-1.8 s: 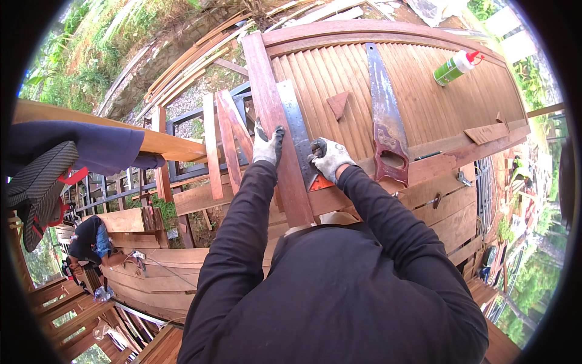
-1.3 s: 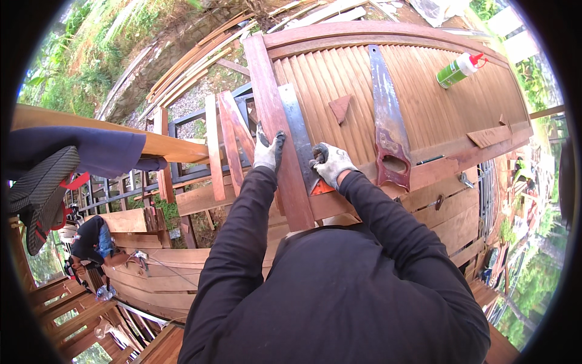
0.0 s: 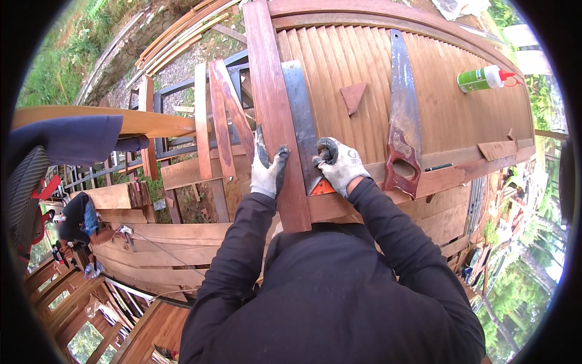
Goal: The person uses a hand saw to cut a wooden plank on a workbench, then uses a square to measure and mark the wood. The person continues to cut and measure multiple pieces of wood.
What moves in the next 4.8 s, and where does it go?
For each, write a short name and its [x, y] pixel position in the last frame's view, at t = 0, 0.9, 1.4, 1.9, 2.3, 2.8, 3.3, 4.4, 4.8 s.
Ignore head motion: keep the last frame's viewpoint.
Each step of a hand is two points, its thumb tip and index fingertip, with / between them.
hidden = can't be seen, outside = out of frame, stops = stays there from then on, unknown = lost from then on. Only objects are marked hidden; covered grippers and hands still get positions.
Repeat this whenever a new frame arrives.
steel try square with orange handle: [306, 135] [305, 140] [305, 133] [307, 110] [303, 94] [302, 95] [302, 98] [304, 134] [304, 133]
left hand: [286, 147]/[259, 126] [310, 214]/[270, 187] [314, 207]/[267, 180] [313, 206]/[267, 180] [314, 204]/[269, 178] [314, 204]/[269, 178] [314, 203]/[269, 178] [288, 143]/[257, 129] [287, 144]/[258, 130]
right hand: [315, 160]/[318, 148] [317, 158]/[320, 146] [314, 149]/[316, 139] [316, 125]/[319, 115] [311, 106]/[316, 97] [311, 106]/[317, 97] [311, 111]/[316, 102] [311, 151]/[317, 140] [312, 152]/[316, 141]

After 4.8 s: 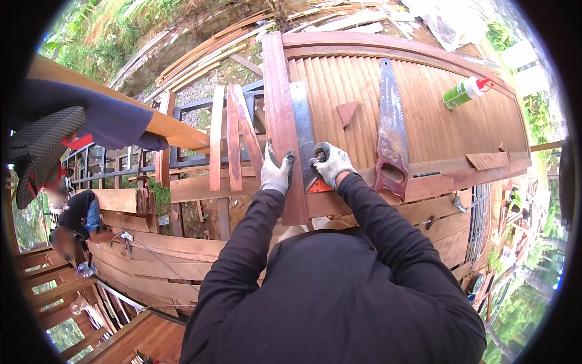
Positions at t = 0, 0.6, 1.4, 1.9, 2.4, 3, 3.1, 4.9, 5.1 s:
steel try square with orange handle: [306, 142] [305, 144] [305, 144] [304, 143] [330, 129] stops
left hand: [291, 153]/[268, 141] [290, 153]/[266, 142] [290, 153]/[266, 142] [289, 154]/[266, 142] [294, 152]/[272, 134] [306, 155]/[280, 137] [305, 155]/[280, 137] [250, 290]/[251, 292] [248, 275]/[248, 278]
right hand: [312, 161]/[316, 153] [311, 160]/[315, 153] [311, 162]/[316, 153] [312, 161]/[317, 153] [348, 138]/[353, 128] [362, 207]/[362, 193] [361, 205]/[362, 191] unknown

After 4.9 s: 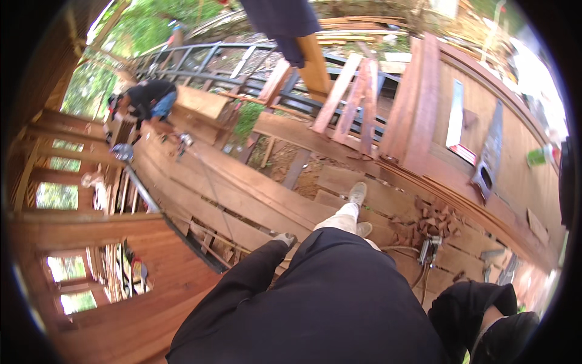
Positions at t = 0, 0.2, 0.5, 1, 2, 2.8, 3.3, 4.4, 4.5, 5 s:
left hand: [294, 238]/[292, 241] [301, 223]/[297, 227] [309, 210]/[304, 211] [299, 195]/[297, 198] [296, 193]/[296, 197] [298, 192]/[298, 200] [305, 182]/[303, 187] [330, 203]/[329, 207] [334, 204]/[333, 209] [329, 222]/[329, 228]

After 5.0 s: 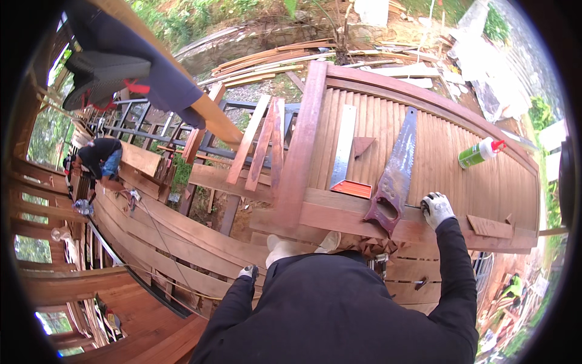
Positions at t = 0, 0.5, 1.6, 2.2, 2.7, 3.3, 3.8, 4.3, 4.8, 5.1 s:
dark green pencil: [416, 207] [421, 208] [437, 206] [330, 180] [288, 186] [253, 223] [273, 214] stops
left hand: [257, 264]/[258, 269] [233, 262]/[235, 268] [229, 271]/[229, 275] [235, 188]/[239, 178] [268, 184]/[270, 190] [313, 158]/[326, 152] [330, 177]/[347, 168] [325, 176]/[329, 171] stops
right hand: [426, 211]/[424, 205] [426, 213]/[427, 202] [447, 213]/[449, 203] [350, 206]/[353, 190] [281, 191]/[291, 180] [252, 227]/[259, 222] [262, 220]/[271, 216] [273, 219]/[281, 216] [276, 218]/[281, 214] [270, 218]/[276, 213]

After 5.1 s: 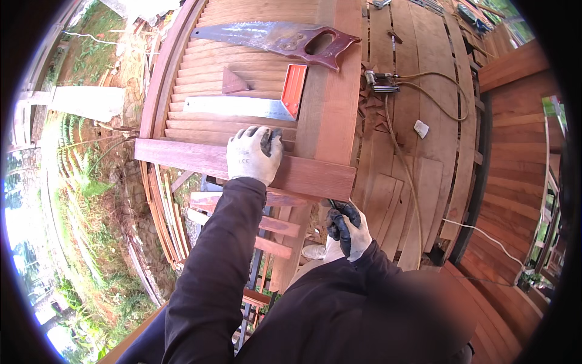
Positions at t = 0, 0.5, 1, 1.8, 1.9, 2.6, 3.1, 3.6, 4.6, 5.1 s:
long reddish wooden plank: [236, 164] [230, 161] [231, 151] [231, 164] [234, 161] [239, 161] [241, 158] [242, 159] [241, 159] [242, 164]
dark green pencil: [332, 204] [335, 195] [344, 186] [331, 200] hidden hidden hidden hidden hidden hidden
left hand: [275, 138]/[268, 134] [283, 128]/[274, 122] [289, 122]/[282, 120] [280, 134]/[271, 129] [277, 137]/[269, 131] [269, 148]/[269, 140] [269, 148]/[270, 141] [270, 146]/[269, 141] [270, 147]/[269, 140] [273, 140]/[269, 138]
right hand: [337, 211]/[329, 203] [339, 203]/[331, 199] [347, 196]/[342, 190] [334, 200]/[331, 200] [334, 202]/[329, 198] [340, 209]/[328, 206] [335, 219]/[325, 221] [336, 213]/[325, 216] [328, 214]/[320, 210] [329, 224]/[318, 212]

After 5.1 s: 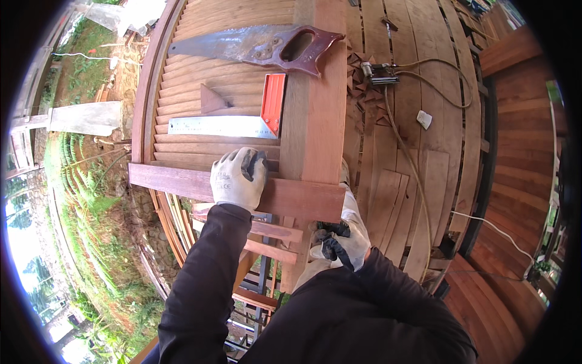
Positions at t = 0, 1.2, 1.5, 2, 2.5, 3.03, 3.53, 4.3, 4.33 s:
left hand: [259, 159]/[254, 157] [265, 149]/[257, 145] [266, 148]/[258, 146] [268, 150]/[258, 143] [270, 150]/[263, 147] [269, 151]/[261, 148] [269, 152]/[261, 148] [261, 161]/[256, 156] [260, 161]/[256, 157]
right hand: [326, 238]/[314, 227] [334, 235]/[327, 223] [340, 237]/[333, 226] [339, 236]/[332, 228] [335, 221]/[328, 216] [330, 215]/[325, 218] [333, 216]/[327, 215] [324, 227]/[321, 224] [324, 226]/[321, 224]

